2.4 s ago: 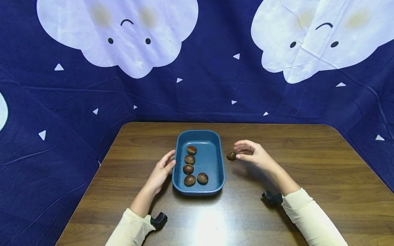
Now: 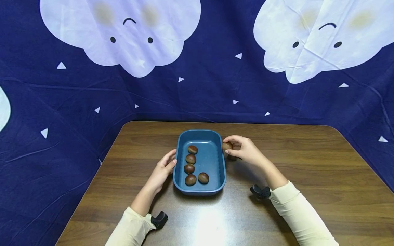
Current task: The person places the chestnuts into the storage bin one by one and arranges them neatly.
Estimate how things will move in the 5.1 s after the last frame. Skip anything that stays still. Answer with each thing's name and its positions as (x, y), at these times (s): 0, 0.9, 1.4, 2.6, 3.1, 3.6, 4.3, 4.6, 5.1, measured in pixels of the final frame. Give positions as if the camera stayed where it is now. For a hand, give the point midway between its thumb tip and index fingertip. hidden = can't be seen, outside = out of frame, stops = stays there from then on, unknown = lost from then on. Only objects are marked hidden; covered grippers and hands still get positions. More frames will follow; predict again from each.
brown chestnut: (227, 147) (201, 160) (202, 166) stops
brown chestnut: (243, 155) (243, 155) (243, 155) (243, 155) (243, 155) (243, 154) (239, 148) (230, 144) (210, 145)
right hand: (226, 147) (198, 162) (201, 169) (215, 149) (239, 148) (240, 155) (238, 147) (228, 144) (208, 145)

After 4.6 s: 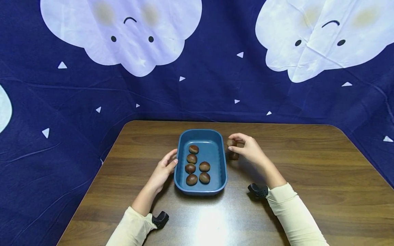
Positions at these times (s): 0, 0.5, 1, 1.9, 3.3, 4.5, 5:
brown chestnut: (231, 143) (211, 144) (201, 150) (203, 158) stops
brown chestnut: (234, 156) (234, 156) (234, 156) (234, 156) (234, 156) (235, 155) (232, 142)
right hand: (229, 143) (209, 145) (199, 151) (200, 159) (225, 146) (233, 154) (230, 142)

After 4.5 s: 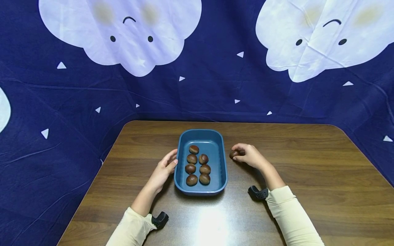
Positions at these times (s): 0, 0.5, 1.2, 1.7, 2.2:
brown chestnut: (235, 155) (232, 142) (208, 141) (203, 147) (203, 148)
right hand: (234, 155) (230, 143) (206, 142) (200, 148) (201, 151)

